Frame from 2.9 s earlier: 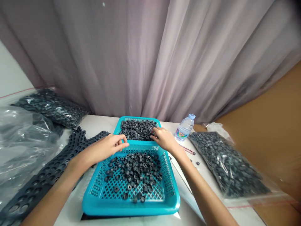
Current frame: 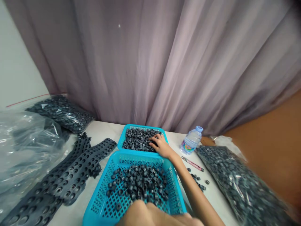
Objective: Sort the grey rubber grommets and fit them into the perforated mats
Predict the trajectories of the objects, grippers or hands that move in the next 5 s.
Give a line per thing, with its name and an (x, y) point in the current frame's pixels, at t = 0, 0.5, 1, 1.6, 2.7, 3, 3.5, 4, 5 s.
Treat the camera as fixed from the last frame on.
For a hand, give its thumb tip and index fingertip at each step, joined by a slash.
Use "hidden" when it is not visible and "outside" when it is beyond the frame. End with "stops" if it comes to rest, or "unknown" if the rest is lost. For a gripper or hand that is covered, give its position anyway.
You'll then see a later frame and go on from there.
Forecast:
grey rubber grommet: hidden hidden hidden (140, 142) (136, 145) (135, 144) (134, 144) (138, 141) (141, 143)
right hand: (150, 143)/(148, 140) (151, 142)/(149, 139) (150, 141)/(148, 138) (142, 143)/(140, 141) (138, 147)/(133, 144) (139, 146)/(135, 142) (135, 146)/(135, 143) (141, 145)/(137, 140) (143, 148)/(141, 137)

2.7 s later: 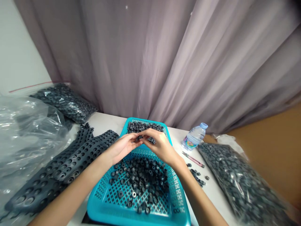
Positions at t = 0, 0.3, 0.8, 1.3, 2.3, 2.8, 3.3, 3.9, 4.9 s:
grey rubber grommet: (140, 137) (139, 136) (138, 136) (143, 134) (146, 135) stops
left hand: (137, 135)/(140, 134) (136, 136)/(138, 136) (138, 135)/(142, 136) (140, 130)/(141, 137) (144, 134)/(147, 134) (146, 135)/(147, 136) (146, 135)/(145, 136) (144, 133)/(147, 137) (145, 133)/(145, 136)
right hand: (142, 140)/(137, 136) (143, 138)/(139, 134) (139, 138)/(139, 135) (146, 137)/(142, 132) (148, 140)/(146, 130) (155, 128)/(150, 131) (150, 134)/(149, 135) (148, 137)/(147, 131) (149, 136)/(147, 123)

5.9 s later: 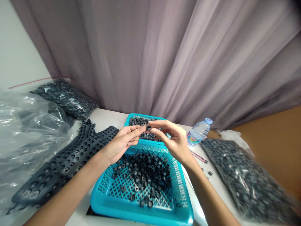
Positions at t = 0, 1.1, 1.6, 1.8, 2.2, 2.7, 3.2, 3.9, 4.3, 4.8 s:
left hand: (146, 128)/(147, 133) (146, 127)/(148, 135) (147, 138)/(152, 142) (150, 140)/(151, 144) (156, 142)/(158, 149) (157, 142)/(161, 147) (161, 144)/(166, 151) (161, 140)/(167, 143) (161, 147)/(163, 143) (159, 151)/(163, 143)
right hand: (153, 130)/(149, 123) (154, 131)/(153, 129) (195, 156)/(196, 158) (202, 164)/(201, 163) (203, 166)/(202, 165) (165, 148)/(160, 140) (168, 152)/(164, 147) (168, 146)/(163, 139) (168, 142)/(163, 147) (162, 146)/(157, 147)

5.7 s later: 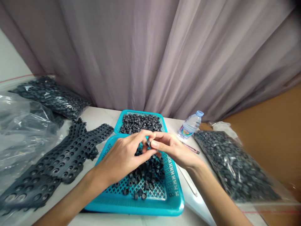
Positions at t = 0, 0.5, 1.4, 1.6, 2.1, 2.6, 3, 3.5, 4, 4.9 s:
grey rubber grommet: hidden hidden (144, 145) (144, 146) (146, 140) (147, 137) (148, 136) (150, 136) (149, 135) hidden
left hand: (154, 151)/(154, 140) (135, 137)/(139, 136) (146, 135)/(148, 140) (145, 133)/(153, 142) (146, 132)/(147, 140) (145, 131)/(148, 137) (145, 131)/(150, 135) (146, 133)/(149, 135) (151, 138)/(148, 133) (145, 158)/(147, 157)
right hand: (151, 142)/(150, 147) (154, 149)/(154, 150) (146, 148)/(145, 142) (146, 147)/(144, 143) (151, 142)/(149, 139) (150, 141)/(152, 137) (151, 140)/(152, 137) (152, 138)/(151, 135) (153, 136)/(149, 132) (169, 121)/(165, 123)

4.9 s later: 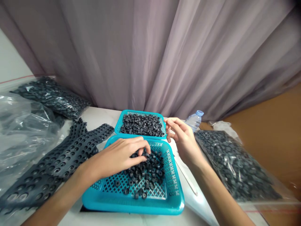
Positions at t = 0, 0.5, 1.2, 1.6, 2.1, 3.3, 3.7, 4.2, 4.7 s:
grey rubber grommet: hidden hidden (138, 146) (140, 144) (149, 134) hidden hidden hidden hidden
left hand: (146, 157)/(147, 157) (143, 158)/(140, 156) (138, 125)/(151, 134) (137, 124)/(149, 130) (145, 138)/(147, 126) (138, 146)/(140, 147) (127, 129)/(131, 124) (131, 127)/(129, 128) (129, 121)/(131, 122)
right hand: (169, 120)/(165, 122) (164, 123)/(160, 126) (142, 150)/(138, 142) (143, 144)/(141, 143) (150, 133)/(150, 139) (157, 130)/(156, 135) (150, 138)/(149, 136) (151, 137)/(151, 137) (153, 135)/(154, 137)

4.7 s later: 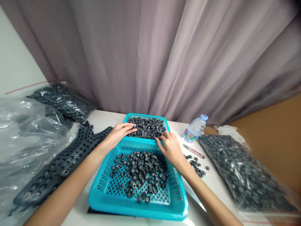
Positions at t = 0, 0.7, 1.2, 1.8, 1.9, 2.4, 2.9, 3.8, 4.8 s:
grey rubber grommet: hidden (153, 138) (146, 140) (149, 140) (150, 138) (151, 140) (151, 139) (152, 141) (152, 143)
grey rubber grommet: (135, 127) (137, 141) hidden hidden hidden hidden (138, 139) hidden hidden
left hand: (134, 125)/(136, 126) (142, 137)/(145, 138) (146, 138)/(144, 144) (148, 136)/(147, 142) (149, 138)/(148, 142) (149, 143)/(149, 140) (149, 142)/(149, 138) (151, 139)/(150, 144) (150, 140)/(149, 146)
right hand: (157, 139)/(158, 140) (156, 139)/(153, 139) (148, 144)/(147, 139) (153, 143)/(149, 135) (155, 137)/(149, 138) (154, 140)/(149, 138) (154, 142)/(151, 136) (156, 139)/(152, 140) (155, 142)/(153, 144)

